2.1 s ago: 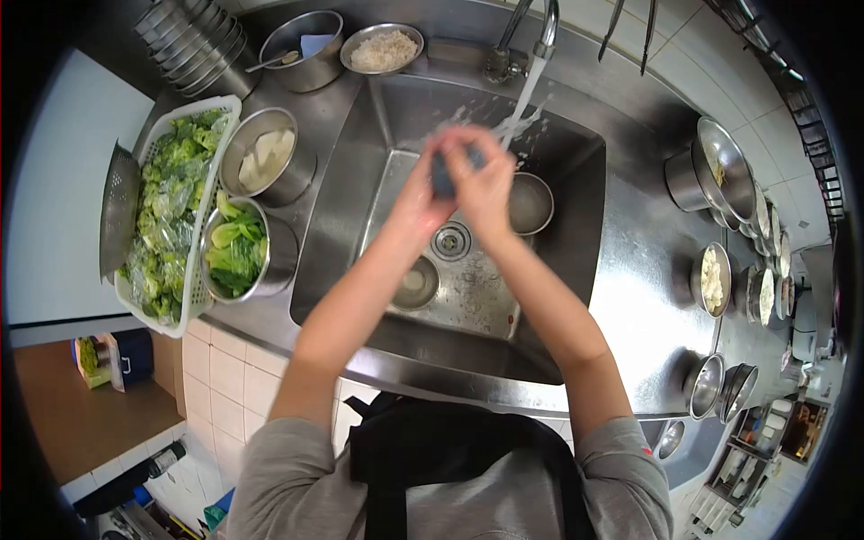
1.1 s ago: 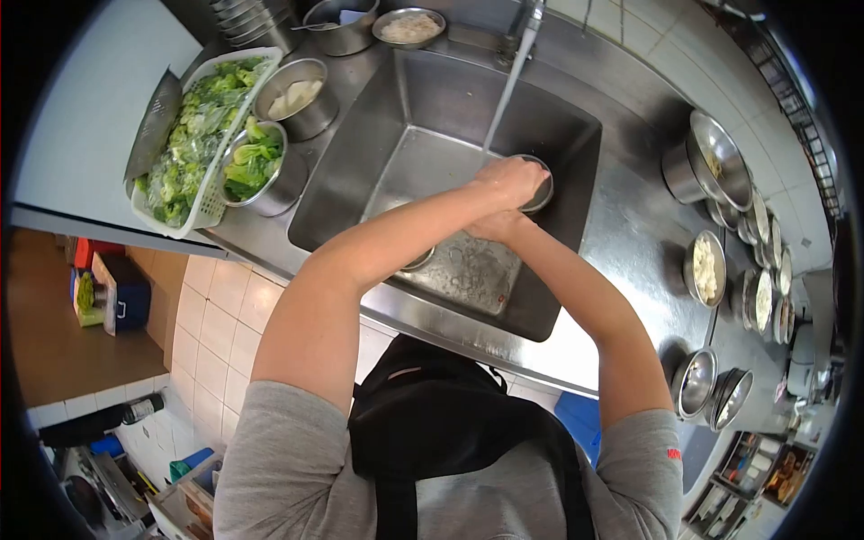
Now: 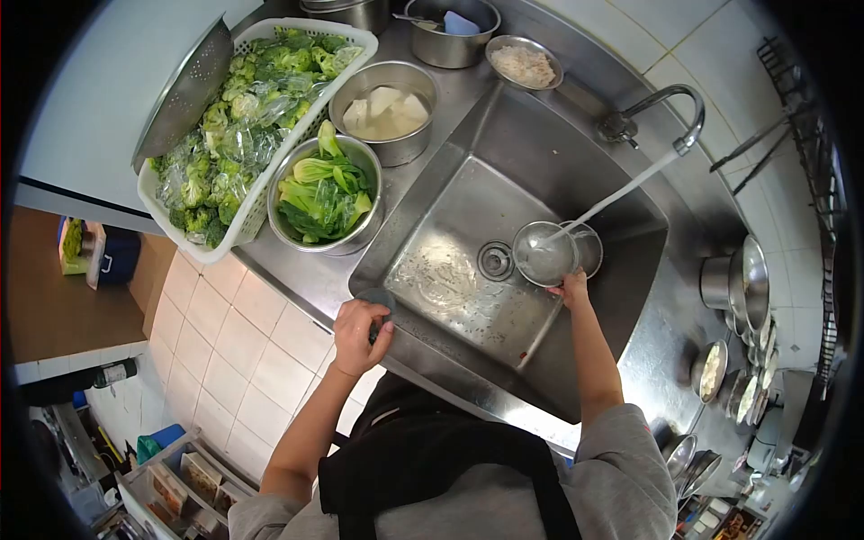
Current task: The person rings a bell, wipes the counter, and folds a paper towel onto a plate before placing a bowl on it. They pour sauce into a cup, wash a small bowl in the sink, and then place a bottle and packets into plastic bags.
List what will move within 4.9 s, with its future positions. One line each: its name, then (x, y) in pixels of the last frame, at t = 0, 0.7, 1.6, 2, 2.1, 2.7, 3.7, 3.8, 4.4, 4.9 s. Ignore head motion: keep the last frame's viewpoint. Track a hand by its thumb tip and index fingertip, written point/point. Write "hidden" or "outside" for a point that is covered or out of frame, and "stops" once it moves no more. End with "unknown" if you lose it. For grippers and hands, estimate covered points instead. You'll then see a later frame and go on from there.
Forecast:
small steel bowl: (545, 252) (517, 161) (579, 218) (471, 231) (489, 215) (568, 226) (570, 288) (575, 259) (587, 202) (518, 210)
right hand: (558, 272)/(565, 260) (529, 176)/(546, 160) (585, 249)/(589, 234) (505, 254)/(518, 218) (514, 246)/(530, 214) (575, 254)/(573, 244) (597, 309)/(600, 276) (596, 282)/(604, 254) (600, 232)/(594, 223) (543, 237)/(565, 199)

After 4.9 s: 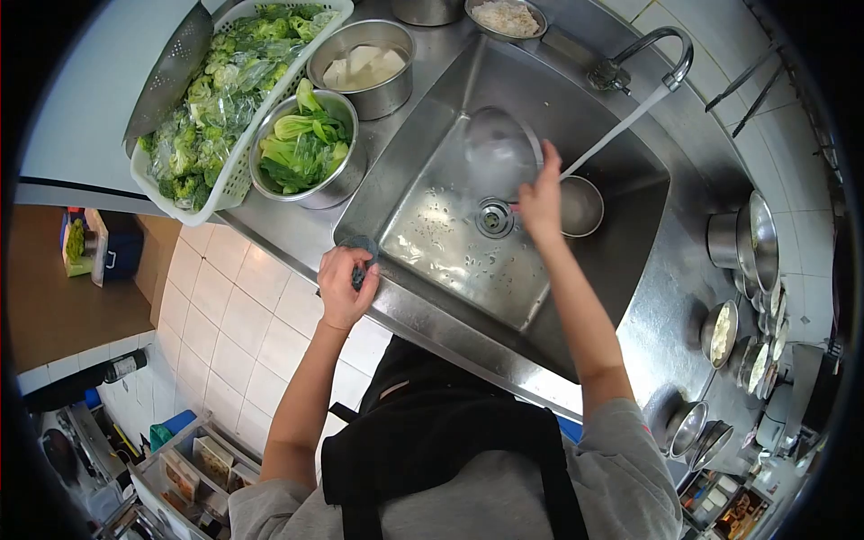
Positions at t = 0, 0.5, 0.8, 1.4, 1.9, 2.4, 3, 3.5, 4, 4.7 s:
blue-gray cleaning cloth: (360, 254) (366, 239) (370, 231) (376, 215) (380, 212) (379, 211) (381, 212) (384, 212) (530, 234) (390, 293)
small steel bowl: (504, 151) (453, 167) (429, 179) (410, 196) (411, 195) (408, 193) (411, 195) (413, 192) (552, 230) (574, 208)
left hand: (374, 260)/(367, 255) (427, 164)/(426, 152) (407, 185)/(403, 181) (391, 203)/(384, 205) (393, 204)/(386, 205) (393, 202)/(386, 206) (394, 203)/(386, 205) (397, 202)/(389, 204) (555, 214)/(543, 208) (396, 242)/(389, 220)
right hand: (532, 178)/(552, 138) (487, 173)/(477, 143) (472, 273)/(472, 275) (451, 240)/(447, 217) (461, 202)/(478, 184) (538, 241)/(558, 231) (503, 201)/(508, 183) (501, 219)/(503, 214) (586, 229)/(589, 228) (563, 131)/(565, 135)

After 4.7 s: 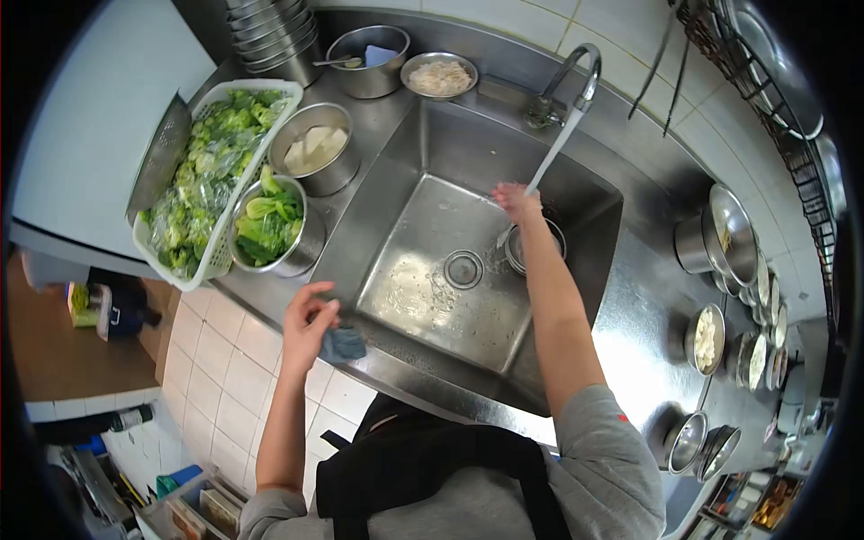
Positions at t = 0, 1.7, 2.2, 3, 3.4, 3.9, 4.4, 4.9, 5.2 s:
blue-gray cleaning cloth: (342, 344) (498, 493) outside outside outside outside outside outside (739, 528)
left hand: (342, 301)/(337, 283) (511, 482)/(522, 471) outside outside outside outside outside (741, 534)/(740, 533) (745, 520)/(751, 514)
right hand: (503, 177)/(506, 180) outside outside outside outside outside outside outside (737, 537)/(739, 534)

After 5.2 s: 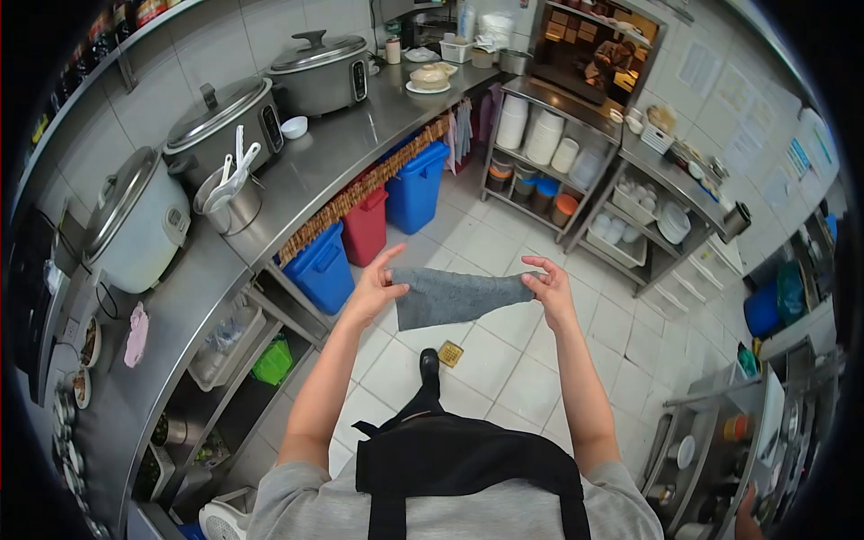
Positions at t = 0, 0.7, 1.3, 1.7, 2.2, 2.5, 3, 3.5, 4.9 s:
blue-gray cleaning cloth: (456, 296) (450, 157) (425, 79) (400, 109) (443, 98) (476, 81) (502, 72) (467, 55) (475, 66)
left hand: (407, 281)/(396, 242) (441, 135)/(439, 136) (421, 79)/(419, 73) (394, 108)/(388, 105) (398, 94)/(395, 93) (411, 82)/(406, 83) (414, 88)/(404, 92) (429, 86)/(411, 93) (424, 49)/(411, 45)
right hand: (522, 278)/(525, 253) (463, 138)/(462, 136) (438, 82)/(434, 75) (393, 113)/(389, 101) (453, 98)/(442, 90) (478, 78)/(473, 75) (502, 61)/(501, 62) (474, 54)/(469, 49) (545, 73)/(545, 74)

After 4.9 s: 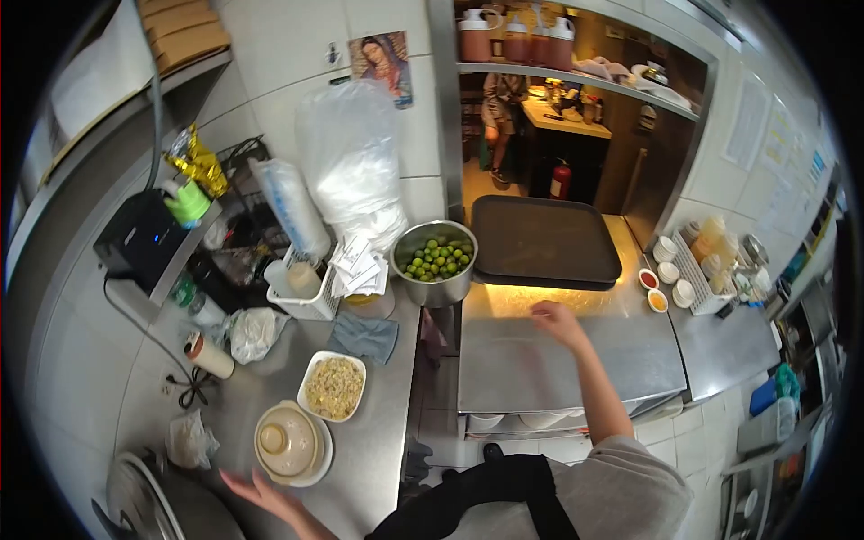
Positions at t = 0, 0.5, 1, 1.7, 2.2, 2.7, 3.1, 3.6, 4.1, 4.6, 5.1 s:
pale pink towel: hidden hidden (414, 493) (413, 499) (433, 509) (422, 519) (432, 532) (437, 527) (419, 510) (415, 485) hidden
left hand: (258, 468)/(227, 466) (461, 428)/(450, 409) (452, 519)/(433, 516) outside/(441, 536) (441, 529)/(436, 525) (433, 490)/(429, 486) (431, 505)/(442, 493) (435, 520)/(453, 497) (411, 495)/(410, 489) (430, 510)/(433, 508) (330, 195)/(296, 190)
right hand: (531, 313)/(529, 307) (507, 334)/(499, 327) (432, 475)/(431, 475) (422, 503)/(417, 500) (440, 508)/(431, 496) (435, 523)/(429, 522) (431, 526)/(430, 531) (404, 500)/(406, 498) (465, 530)/(443, 516) (466, 304)/(454, 286) (383, 158)/(396, 145)

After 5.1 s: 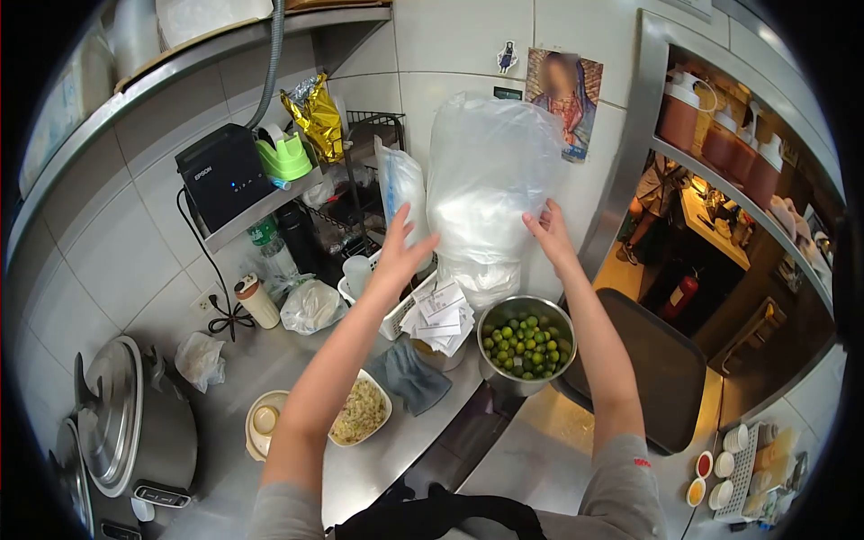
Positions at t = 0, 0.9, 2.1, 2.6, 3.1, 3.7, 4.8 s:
large clear bag of white disposables: (489, 202) (483, 223) stops
bottle covered with blue-printed plastic bags: (401, 189) (401, 189) (401, 189) (405, 216) (415, 225) (423, 202) outside
left hand: (439, 233)/(406, 203) (471, 219)/(436, 185) (392, 335)/(360, 267) outside/(211, 530) outside outside unknown
right hand: (524, 211)/(545, 197) (492, 218)/(525, 192) (522, 258)/(540, 250) (377, 172)/(396, 147) (397, 186)/(397, 166) (408, 159)/(408, 143) outside/(125, 538)

